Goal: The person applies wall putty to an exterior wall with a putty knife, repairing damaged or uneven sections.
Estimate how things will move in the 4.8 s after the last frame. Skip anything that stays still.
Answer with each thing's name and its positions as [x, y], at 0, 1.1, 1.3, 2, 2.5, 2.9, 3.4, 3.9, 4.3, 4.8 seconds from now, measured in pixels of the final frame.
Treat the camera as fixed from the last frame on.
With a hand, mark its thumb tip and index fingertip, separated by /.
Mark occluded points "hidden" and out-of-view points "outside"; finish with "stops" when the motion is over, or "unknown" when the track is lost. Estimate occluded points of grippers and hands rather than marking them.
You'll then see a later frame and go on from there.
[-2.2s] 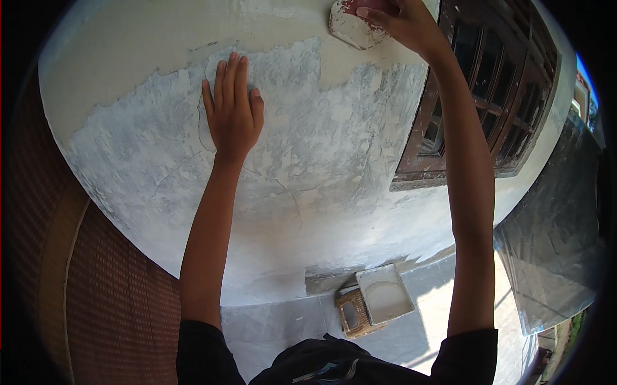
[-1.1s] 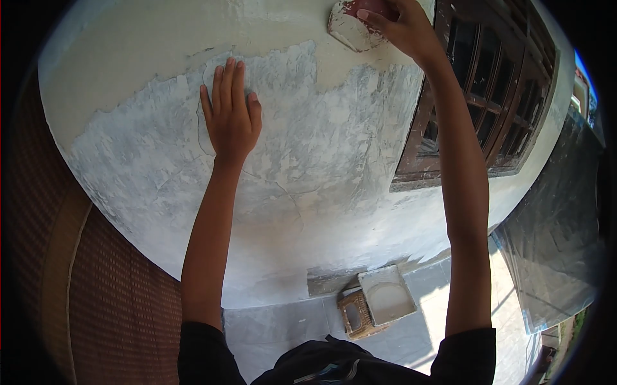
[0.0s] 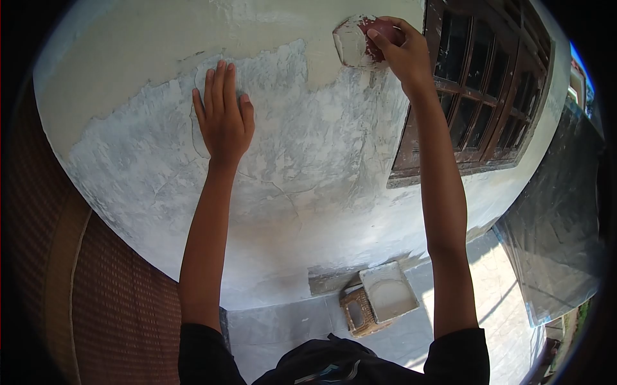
red plastic putty scraper: [365, 41] [388, 61] [347, 54] [366, 62] [361, 63] [389, 60] [410, 61] [420, 60] [412, 61] [406, 54]
right hand: [367, 32]/[375, 21] [389, 53]/[398, 45] [361, 48]/[369, 39] [373, 57]/[381, 48] [372, 57]/[379, 47] [395, 53]/[402, 45] [417, 54]/[423, 48] [425, 52]/[433, 47] [417, 55]/[423, 49] [414, 47]/[421, 42]

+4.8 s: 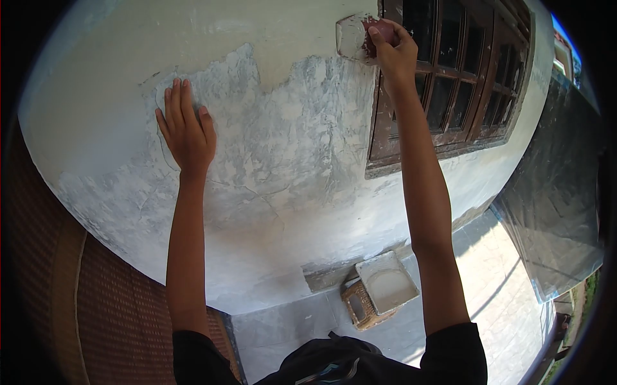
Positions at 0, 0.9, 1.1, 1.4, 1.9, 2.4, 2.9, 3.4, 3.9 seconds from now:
red plastic putty scraper: [364, 38] [369, 40] [311, 43] [364, 45] [286, 53] [322, 52] [380, 55] [344, 52] [328, 35]
right hand: [371, 30]/[380, 24] [377, 33]/[385, 26] [320, 35]/[329, 23] [367, 38]/[376, 29] [292, 44]/[301, 32] [328, 44]/[337, 35] [384, 47]/[392, 42] [354, 45]/[365, 37] [331, 22]/[331, 9]

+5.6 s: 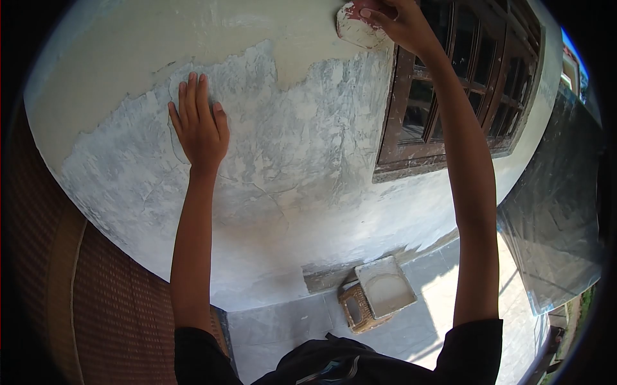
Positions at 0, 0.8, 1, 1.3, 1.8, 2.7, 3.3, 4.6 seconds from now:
red plastic putty scraper: [363, 23] [360, 22] [365, 24] [361, 35] [353, 53] [404, 52] [427, 76] [389, 292]
right hand: [359, 10]/[351, 0] [364, 7]/outside [365, 11]/[362, 3] [374, 24]/[378, 15] [370, 46]/[379, 38] [413, 46]/[421, 40] [438, 73]/[441, 67] [392, 291]/[395, 287]

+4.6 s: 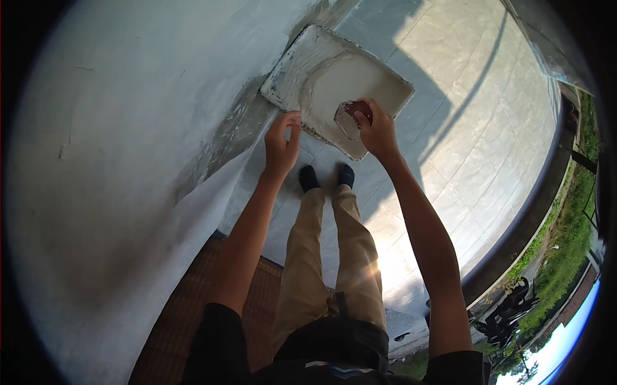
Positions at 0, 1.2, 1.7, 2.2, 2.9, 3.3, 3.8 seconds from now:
red plastic putty scraper: [352, 118] [331, 123] [337, 125] [346, 113] hidden hidden hidden
left hand: [297, 121]/[299, 113] [308, 132]/[309, 122] [307, 133]/[308, 121] [302, 132]/[303, 117] unknown
right hand: [357, 114]/[358, 102] [336, 119]/[333, 112] [339, 124]/[338, 114] [347, 104]/[345, 98] unknown

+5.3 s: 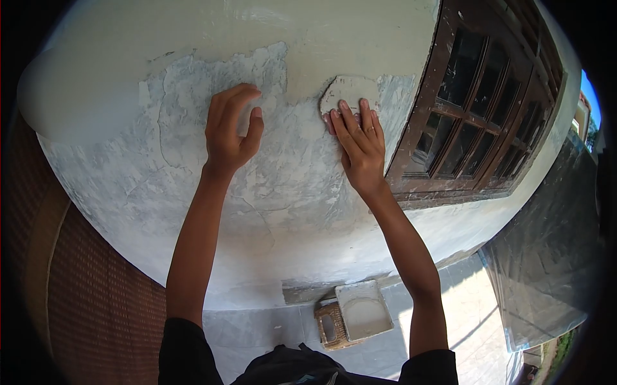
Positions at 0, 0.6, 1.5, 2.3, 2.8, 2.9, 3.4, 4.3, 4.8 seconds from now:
red plastic putty scraper: [349, 102] [342, 103] [344, 114] [353, 128] [368, 112] [379, 112] [413, 102] [353, 101] [372, 100]
left hand: [253, 108]/[259, 93] [254, 108]/[260, 92] [254, 105]/[259, 89] [262, 108]/[268, 87] [266, 106]/[269, 81] stops
right hand: [341, 132]/[333, 112] [344, 132]/[327, 116] [342, 140]/[332, 124] [364, 137]/[355, 126] [378, 122]/[376, 104] [384, 124]/[387, 103] [415, 104]/[422, 87] [358, 129]/[358, 94] [380, 90]/[382, 93]

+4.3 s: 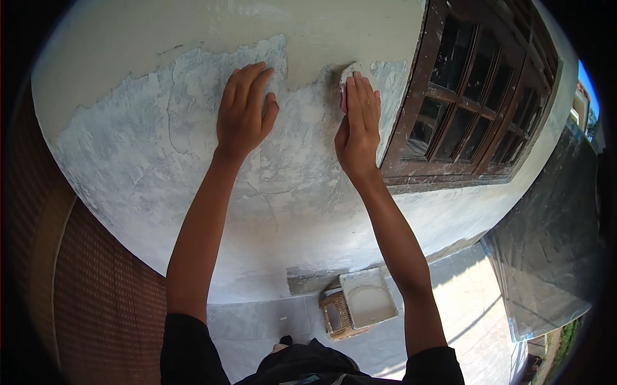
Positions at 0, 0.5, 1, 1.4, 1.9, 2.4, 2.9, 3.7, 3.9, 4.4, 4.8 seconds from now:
red plastic putty scraper: [348, 85] [366, 84] [390, 77] [393, 75] [408, 72] [416, 62] [414, 56] [370, 65] [381, 62] [390, 63] [422, 72]
right hand: [355, 111]/[353, 78] [373, 74]/[375, 78] [394, 68]/[398, 70] [400, 66]/[401, 67] [413, 64]/[416, 61] [420, 54]/[427, 47] [415, 46]/[420, 38] [387, 56]/[394, 51] [390, 55]/[398, 53] [405, 57]/[410, 55] [433, 66]/[435, 65]

